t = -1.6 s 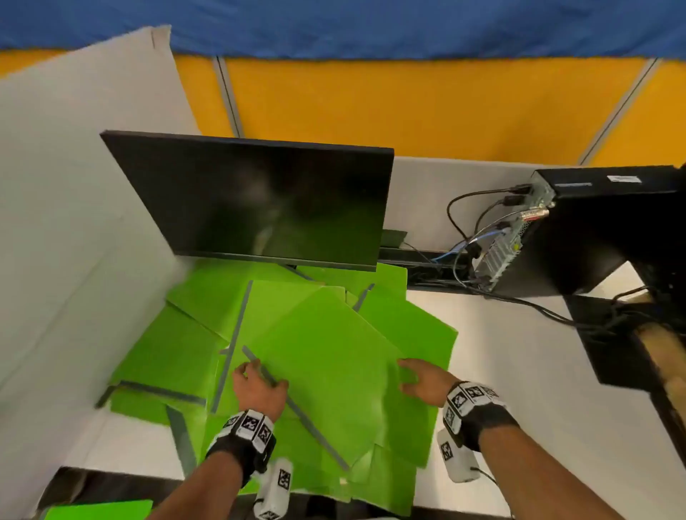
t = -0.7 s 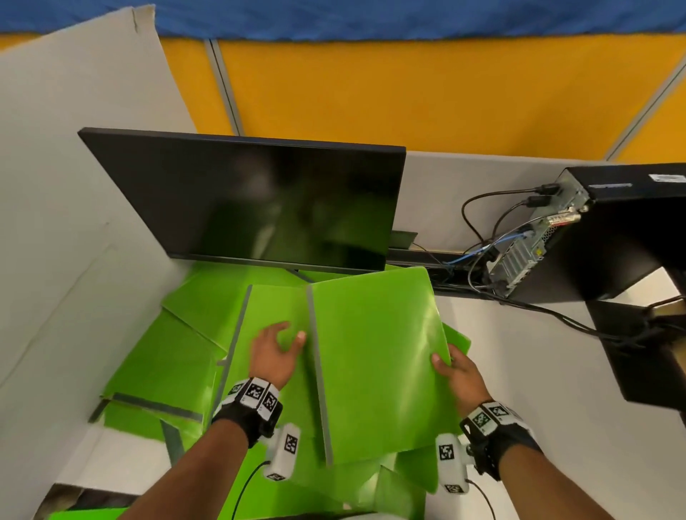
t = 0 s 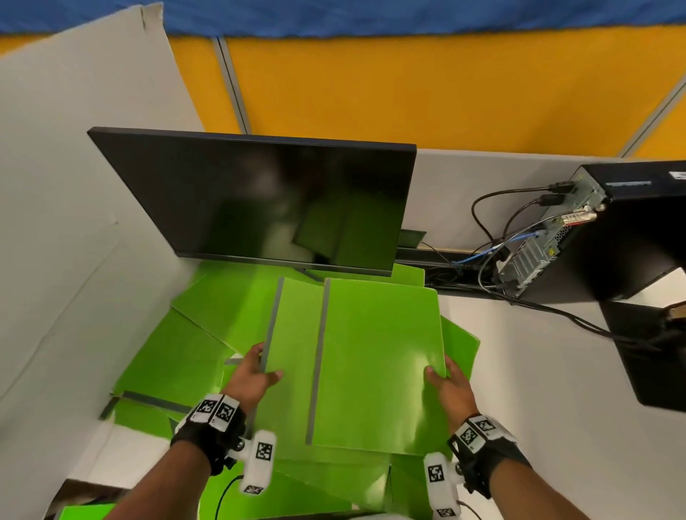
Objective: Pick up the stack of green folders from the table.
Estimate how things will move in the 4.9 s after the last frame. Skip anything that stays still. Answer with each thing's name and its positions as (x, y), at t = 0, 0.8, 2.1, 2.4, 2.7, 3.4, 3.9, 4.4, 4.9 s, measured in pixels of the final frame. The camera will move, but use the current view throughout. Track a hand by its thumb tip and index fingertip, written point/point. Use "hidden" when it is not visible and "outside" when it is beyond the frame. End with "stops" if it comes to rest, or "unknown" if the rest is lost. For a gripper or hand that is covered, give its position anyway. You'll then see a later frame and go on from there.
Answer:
stack of green folders: (378, 367) (462, 378) (456, 393) (445, 391) (421, 389) (437, 378) (449, 395) (421, 405) (413, 403)
green folder with grey spine: (459, 348) (385, 343) (382, 349) (384, 360) hidden hidden hidden hidden hidden
green folder with small label: hidden (316, 374) (316, 374) (316, 374) (316, 374) (317, 407) (327, 403) (324, 389) (338, 399)
left hand: (281, 374)/(275, 351) (369, 384)/(346, 345) (371, 382)/(337, 352) (381, 350)/(367, 345) (368, 357)/(360, 350) (304, 397)/(270, 369) (297, 395)/(288, 350) (305, 376)/(303, 367) (345, 366)/(352, 372)
right hand: (427, 368)/(442, 352) (501, 392)/(504, 390) (502, 408)/(502, 406) (487, 400)/(491, 397) (463, 379)/(477, 371) (478, 378)/(476, 368) (490, 392)/(491, 386) (463, 400)/(464, 392) (455, 387)/(458, 380)

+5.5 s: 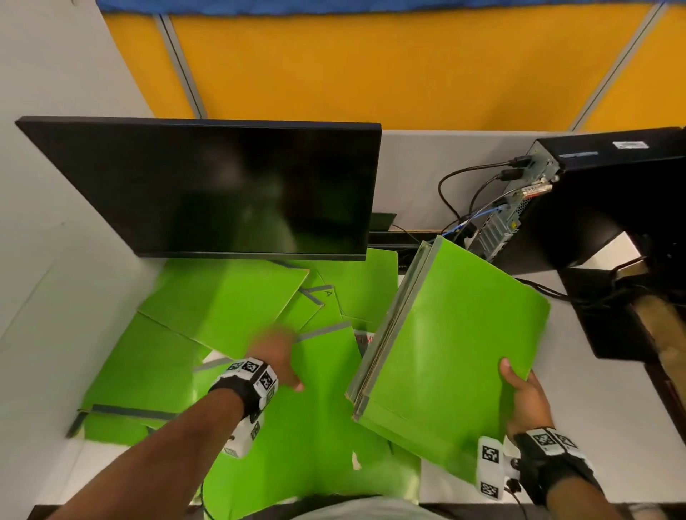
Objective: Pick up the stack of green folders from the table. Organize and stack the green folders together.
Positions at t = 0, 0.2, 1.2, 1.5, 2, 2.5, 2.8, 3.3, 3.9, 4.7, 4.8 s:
stack of green folders: (450, 356) (439, 360) (404, 357) (401, 367) (385, 354) (399, 355) (407, 358) (437, 352) (402, 344) (392, 385) (393, 386)
green folder with grey spine: (300, 423) (304, 396) (253, 338) (259, 322) (259, 319) (250, 339) (256, 345) (283, 343) (304, 345) hidden hidden
plain green folder: (223, 300) (223, 300) (223, 300) hidden hidden hidden hidden (189, 381) (333, 228) hidden hidden
left hand: (305, 386)/(291, 338) (314, 347)/(297, 323) (241, 297)/(245, 278) (277, 295)/(274, 267) (288, 297)/(272, 273) (248, 327)/(258, 277) (249, 331)/(249, 290) (263, 319)/(270, 272) (301, 300)/(287, 287) (360, 353)/(315, 326) (358, 341)/(316, 322)
right hand: (502, 359)/(500, 345) (483, 364)/(482, 348) (445, 356)/(444, 341) (442, 365)/(444, 351) (420, 351)/(425, 338) (435, 355)/(441, 344) (444, 359)/(449, 347) (478, 366)/(481, 350) (441, 360)/(442, 340) (425, 362)/(427, 352) (429, 358)/(430, 351)

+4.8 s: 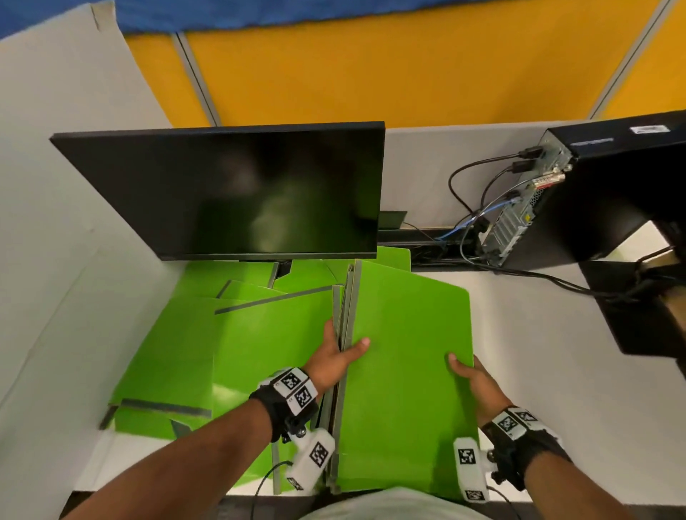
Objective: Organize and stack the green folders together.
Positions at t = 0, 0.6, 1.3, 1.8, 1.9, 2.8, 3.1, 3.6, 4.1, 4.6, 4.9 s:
stack of green folders: (405, 381) (465, 355) (463, 365) (455, 377) (462, 378) (418, 362) (401, 359) (412, 348) (387, 337) (407, 344) (418, 346)
green folder marked A: (268, 352) (295, 364) (354, 367) (356, 369) (355, 368) (338, 348) hidden hidden hidden hidden hidden
green folder with torn cover: (171, 359) (171, 359) (171, 359) (171, 359) (171, 359) (171, 359) (171, 359) (202, 361) (213, 371) (250, 396) (262, 389)
left hand: (368, 336)/(328, 318) (284, 351)/(276, 301) (347, 362)/(319, 349) (348, 371)/(311, 353) (348, 376)/(314, 358) (341, 329)/(343, 328) (354, 333)/(324, 313) (209, 353)/(156, 367) (198, 363)/(145, 385) (224, 334)/(209, 319) (243, 364)/(205, 325)
right hand: (442, 353)/(443, 347) (514, 355)/(516, 340) (510, 366)/(515, 353) (497, 376)/(504, 363) (505, 376)/(512, 364) (460, 346)/(465, 339) (438, 339)/(445, 324) (454, 342)/(453, 323) (421, 327)/(428, 311) (441, 334)/(447, 315) (455, 340)/(459, 320)

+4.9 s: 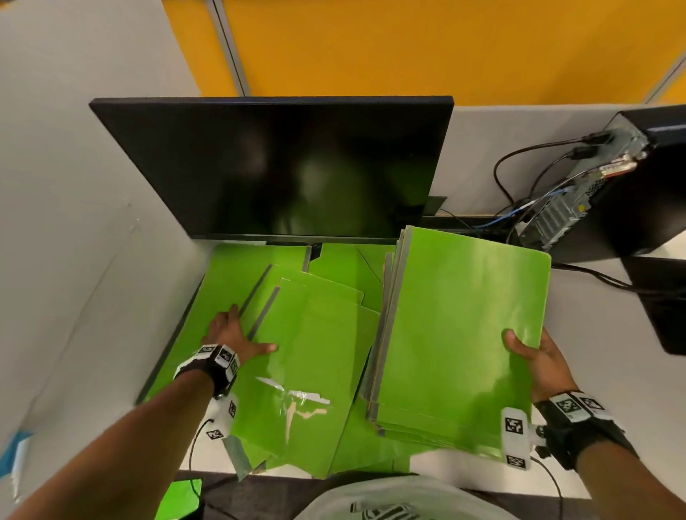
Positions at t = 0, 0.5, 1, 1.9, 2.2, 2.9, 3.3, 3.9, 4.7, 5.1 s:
stack of green folders: (461, 338) (456, 341) (485, 349) (491, 345) (497, 345) (511, 343) (525, 348) (502, 346) (469, 350) (457, 351)
green folder with torn cover: (305, 375) (320, 350) (356, 365) (361, 360) (361, 360) (361, 360) hidden hidden hidden hidden
green folder with black scribble: (230, 289) (230, 289) (230, 289) (249, 317) (256, 327) (337, 333) (400, 354) (409, 335) (515, 320) (502, 323)
left hand: (277, 348)/(236, 307) (289, 315)/(271, 315) (337, 332)/(320, 329) (269, 356)/(306, 330) (280, 310)/(296, 304) (316, 275)/(309, 273) (368, 303)/(345, 298) (374, 320)/(360, 289) (418, 312)/(388, 290) (417, 317)/(384, 284)
right hand: (503, 334)/(507, 313) (497, 336)/(502, 319) (530, 346)/(534, 326) (535, 345)/(539, 324) (544, 345)/(550, 325) (557, 350)/(561, 330) (572, 359)/(582, 337) (548, 349)/(553, 331) (532, 329)/(519, 322) (500, 332)/(505, 319)

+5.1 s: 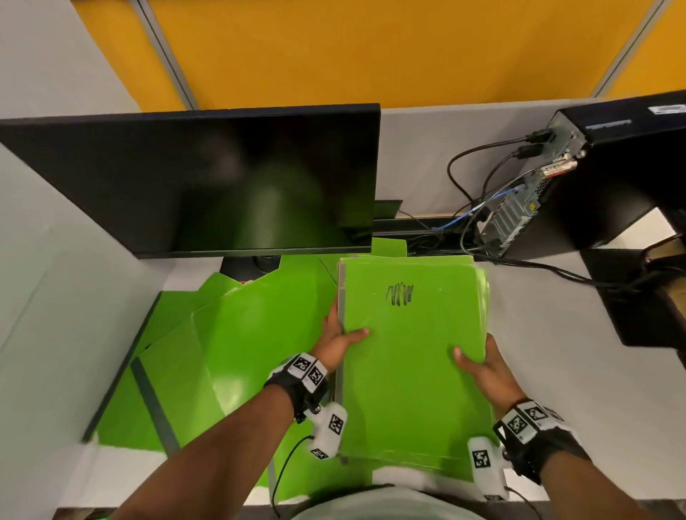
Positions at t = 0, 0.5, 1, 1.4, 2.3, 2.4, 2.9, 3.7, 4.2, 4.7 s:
stack of green folders: (413, 362) (435, 356) (426, 358) (405, 354) (413, 348) (418, 350) (457, 368) (502, 380) (495, 369) (487, 366)
green folder with black scribble: (411, 359) (435, 351) (425, 355) (405, 351) (413, 345) (418, 347) (457, 366) (503, 377) (495, 367) (487, 363)
fanned bunch of green folders: (263, 338) (249, 346) (256, 360) (222, 366) (184, 369) (173, 359) (257, 373) (337, 397) (326, 388) (288, 380)
left hand: (372, 329)/(341, 296) (296, 422)/(296, 357) (241, 380)/(170, 416) (177, 372)/(105, 368) (159, 376)/(164, 370) (151, 368)/(162, 364) (252, 326)/(245, 313) (323, 354)/(332, 306) (300, 342)/(292, 306) (271, 339)/(246, 318)
right hand: (452, 342)/(461, 325) (471, 341)/(479, 320) (463, 345)/(465, 317) (440, 334)/(437, 302) (451, 339)/(449, 308) (457, 339)/(456, 307) (493, 353)/(497, 323) (546, 372)/(550, 343) (540, 362)/(544, 333) (531, 359)/(537, 329)

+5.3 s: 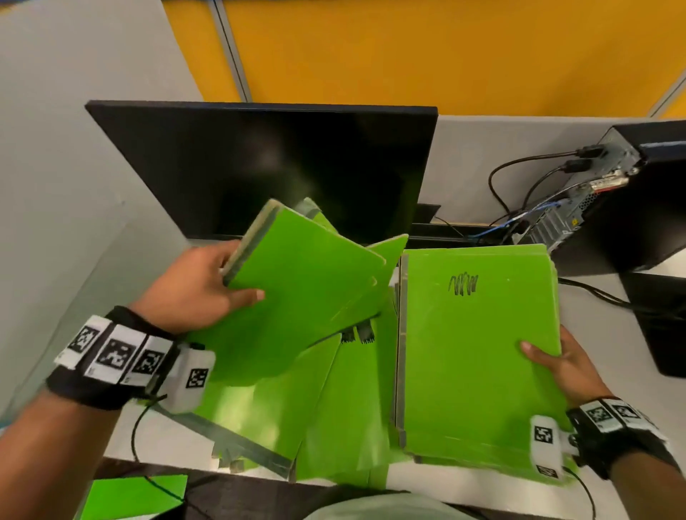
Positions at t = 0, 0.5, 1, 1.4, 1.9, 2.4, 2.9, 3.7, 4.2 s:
stack of green folders: (480, 354) (485, 347) (504, 370) (492, 363) (463, 360) (458, 369) (460, 375) (444, 362) (460, 365)
green folder with black scribble: (480, 348) (496, 315) (516, 359) (499, 361) hidden hidden hidden hidden hidden
fanned bunch of green folders: (295, 295) (416, 388) (403, 361) (384, 359) (425, 362) (451, 363) (457, 369) (443, 357) (459, 360)
green folder with dark grey spine: hidden hidden (234, 361) (234, 361) (234, 361) (234, 361) (234, 361) (258, 376) (261, 371)
left hand: (266, 296)/(263, 273) (383, 402)/(359, 378) (366, 322)/(365, 311) (353, 314)/(339, 300) (382, 313)/(381, 300) (400, 312)/(387, 312) (420, 318)/(385, 295) (219, 407)/(214, 387) (219, 355)/(195, 351)
right hand: (518, 340)/(525, 315) (514, 346)/(518, 326) (527, 350)/(534, 331) (522, 343)/(533, 322) (519, 335)/(525, 325) (517, 348)/(520, 337) (503, 363)/(511, 335) (469, 339)/(479, 322) (490, 348)/(498, 330)

